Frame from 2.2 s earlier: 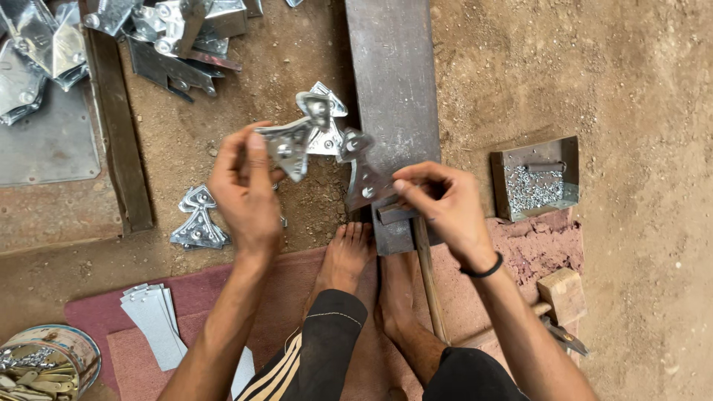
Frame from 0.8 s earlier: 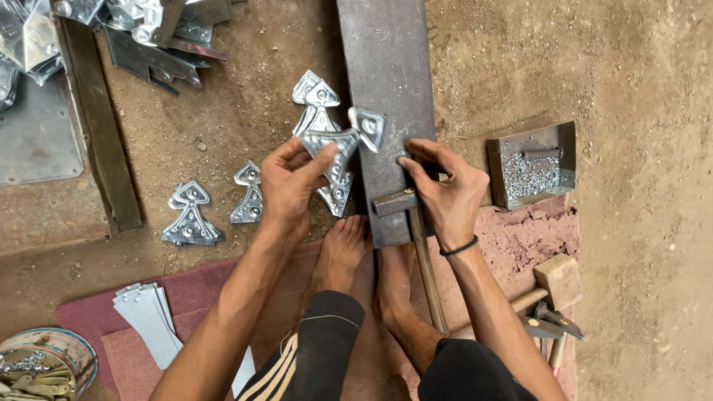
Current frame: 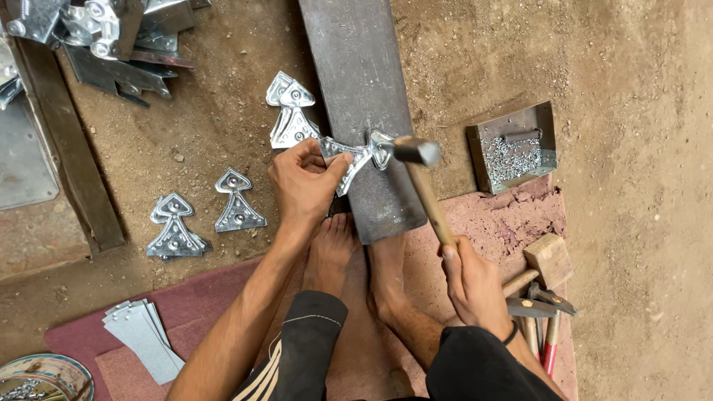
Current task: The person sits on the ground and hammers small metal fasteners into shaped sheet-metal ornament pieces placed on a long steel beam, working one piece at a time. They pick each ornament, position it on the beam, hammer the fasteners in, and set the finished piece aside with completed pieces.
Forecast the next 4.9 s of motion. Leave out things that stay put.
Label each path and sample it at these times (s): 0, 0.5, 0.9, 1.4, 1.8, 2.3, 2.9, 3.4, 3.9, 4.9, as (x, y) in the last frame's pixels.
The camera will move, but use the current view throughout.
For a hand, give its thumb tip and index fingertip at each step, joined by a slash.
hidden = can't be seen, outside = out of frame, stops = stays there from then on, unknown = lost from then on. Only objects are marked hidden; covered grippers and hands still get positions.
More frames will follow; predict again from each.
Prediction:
wooden-handled hammer: (426, 189) (422, 188) (424, 195) (456, 218) (517, 248) (408, 238) (408, 238) (408, 238) (408, 238) (411, 202)
shaped sheet-metal ornament: (359, 156) (354, 157) (353, 158) (353, 158) (355, 162) (385, 196) (318, 158) (346, 162) (346, 151) (342, 159)
left hand: (345, 157)/(333, 162) (342, 157)/(329, 166) (343, 157)/(329, 166) (341, 158)/(327, 168) (341, 163)/(325, 172) (368, 190)/(365, 181) (317, 160)/(311, 140) (332, 156)/(331, 151) (325, 146)/(321, 143) (328, 153)/(320, 162)
right hand: (452, 251)/(447, 256) (451, 253)/(447, 258) (453, 257)/(450, 262) (455, 259)/(464, 253) (467, 269)/(466, 260) (449, 226)/(446, 207) (506, 171)/(522, 162) (500, 163)/(502, 153) (386, 208)/(403, 183) (429, 252)/(429, 252)

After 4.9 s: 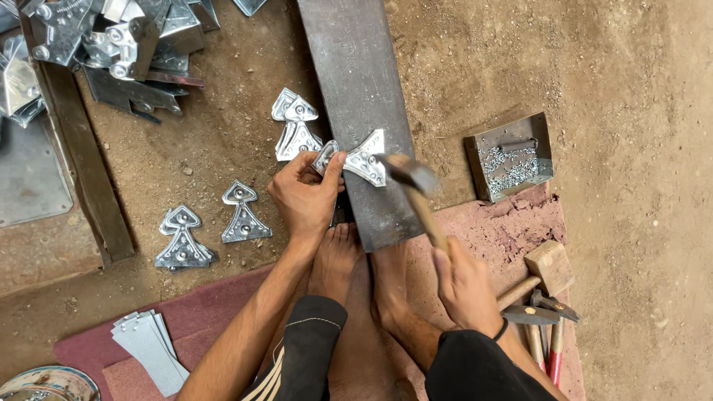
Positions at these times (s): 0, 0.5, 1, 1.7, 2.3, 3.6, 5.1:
wooden-handled hammer: (421, 203) (550, 238) (413, 219) (414, 225) (414, 225) (418, 223) (490, 232)
shaped sheet-metal ornament: (354, 160) (351, 161) (285, 122) (296, 133) stops
shaped sheet-metal ornament: (322, 202) (322, 202) (322, 202) (322, 202) (307, 191) (355, 167) (356, 169)
left hand: (341, 155)/(333, 164) (339, 155)/(331, 164) (275, 125)/(269, 120) (304, 185)/(271, 164) (297, 198)/(284, 191) (345, 168)/(339, 161) (348, 169)/(326, 189)
right hand: (441, 251)/(441, 252) (495, 277)/(483, 259) (433, 273)/(426, 290) (493, 177)/(502, 177) (491, 184)/(495, 178) (430, 272)/(443, 261) (459, 267)/(461, 265)

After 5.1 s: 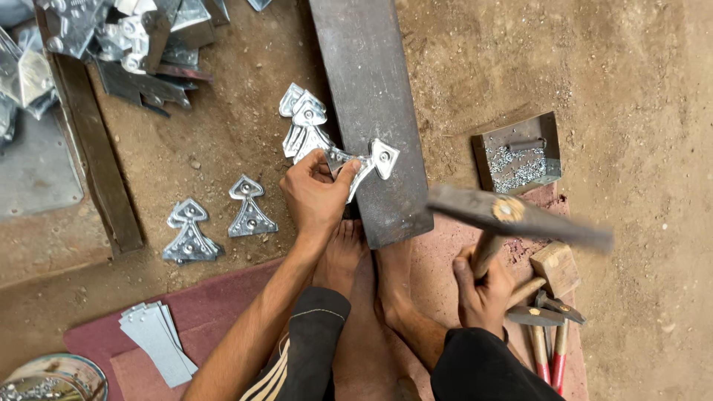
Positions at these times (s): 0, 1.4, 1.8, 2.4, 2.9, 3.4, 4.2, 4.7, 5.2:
wooden-handled hammer: (498, 228) (411, 214) (411, 214) (411, 214) (446, 222) (448, 218) (438, 212) (408, 228) (409, 228)
shaped sheet-metal ornament: (363, 164) (312, 151) (333, 150) (351, 152) (361, 159) (354, 159) (345, 166) (297, 147) (318, 138)
left hand: (355, 162)/(333, 182) (315, 149)/(296, 131) (328, 158)/(326, 144) (339, 151)/(335, 149) (354, 153)/(347, 155) (348, 155)/(338, 162) (342, 159)/(332, 166) (289, 141)/(280, 125) (267, 206)/(259, 184)
right hand: (465, 264)/(468, 262) (516, 167)/(521, 164) (520, 159)/(523, 152) (398, 214)/(418, 190) (466, 259)/(453, 266) (449, 254)/(447, 260) (437, 256)/(442, 259) (428, 276)/(423, 297) (488, 217)/(485, 215)

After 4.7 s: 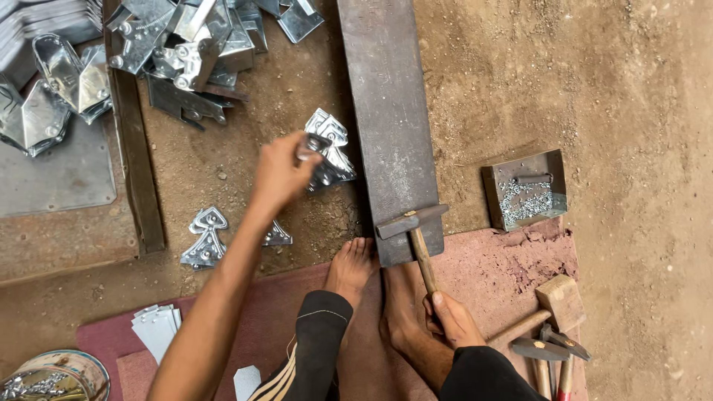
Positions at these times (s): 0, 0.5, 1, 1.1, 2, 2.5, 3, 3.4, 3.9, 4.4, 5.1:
wooden-handled hammer: (420, 247) (421, 247) (421, 247) (421, 247) (421, 247) (421, 247) (422, 246) (444, 220) (439, 216) (586, 348) (429, 254)
shaped sheet-metal ornament: (326, 163) (346, 155) stops
shaped sheet-metal ornament: (275, 232) (275, 232) (275, 232) (275, 232) (389, 169) (366, 176) (388, 185) (390, 188) (389, 192) (389, 192) (360, 184)
left hand: (318, 157)/(311, 142) (293, 215)/(288, 194) (263, 245)/(286, 219) (264, 245)/(286, 220) (362, 202)/(381, 188) (362, 176)/(360, 170) (381, 184)/(376, 178) (384, 184)/(376, 182) (384, 188)/(373, 188) (383, 188)/(367, 195) (363, 184)/(361, 177)
right hand: (438, 295)/(431, 315) (498, 241)/(495, 239) (502, 211)/(514, 209) (501, 212)/(514, 210) (525, 206)/(528, 200) (424, 186)/(429, 178) (441, 286)/(455, 276) (468, 270)/(460, 278) (463, 271)/(458, 275) (508, 303)/(497, 291) (503, 221)/(513, 219)

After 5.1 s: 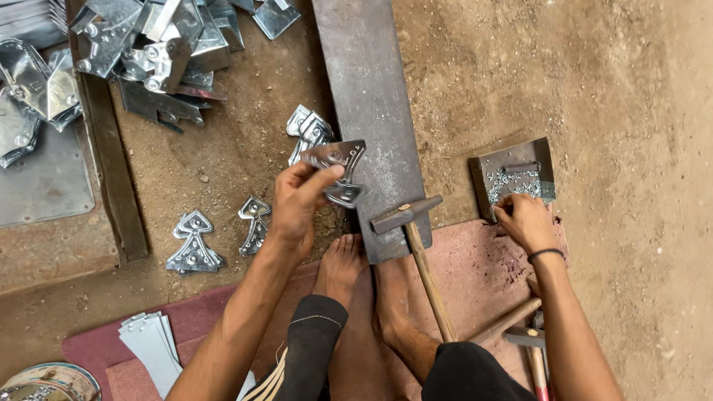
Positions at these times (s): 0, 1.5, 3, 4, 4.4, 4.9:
wooden-handled hammer: (416, 243) (416, 243) (461, 243) (395, 233) stops
shaped sheet-metal ornament: (339, 170) (330, 156) (364, 181) (251, 148) (262, 149) (262, 149)
left hand: (341, 170)/(339, 164) (313, 159)/(311, 158) (349, 175)/(341, 179) (249, 135)/(239, 114) (260, 231)/(260, 207) (259, 248)/(270, 226)
right hand: (496, 206)/(506, 204) (378, 182)/(388, 171) (457, 279)/(463, 274) (419, 287)/(413, 305) (456, 247)/(455, 246) (485, 202)/(494, 200)

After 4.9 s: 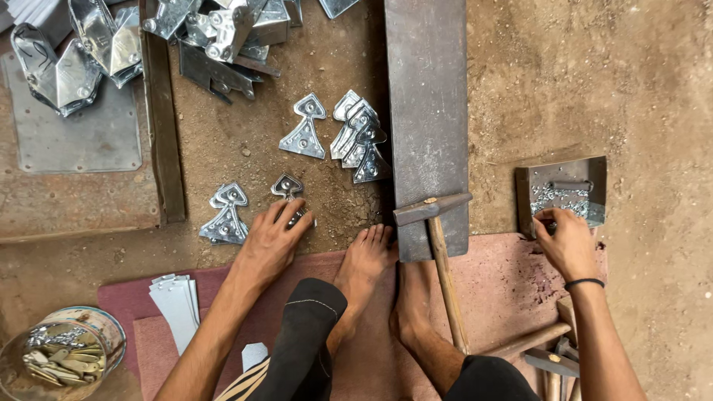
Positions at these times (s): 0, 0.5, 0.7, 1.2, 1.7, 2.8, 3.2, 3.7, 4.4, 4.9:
wooden-handled hammer: (438, 239) (438, 239) (438, 239) (438, 239) (447, 240) (530, 254) (643, 349) (587, 294) stops
shaped sheet-metal ornament: (291, 203) (361, 178) (415, 160) (387, 159) (414, 178) (415, 182) (410, 182) (398, 172) (398, 163) (381, 171)
left hand: (293, 233)/(307, 213) (349, 207)/(361, 184) (391, 208)/(415, 193) (377, 165)/(374, 155) (405, 174)/(401, 170) (407, 174)/(389, 186) (400, 174)/(378, 184) (388, 170)/(379, 156) (386, 153)/(383, 149) (366, 176)/(365, 170)
right hand: (534, 220)/(543, 218) (528, 223)/(533, 219) (548, 218)/(555, 217) (466, 186)/(469, 178) (463, 291)/(481, 282) (494, 293)/(500, 292) (516, 308)/(515, 300) (550, 241)/(550, 236) (560, 197)/(570, 188) (463, 239)/(481, 222)

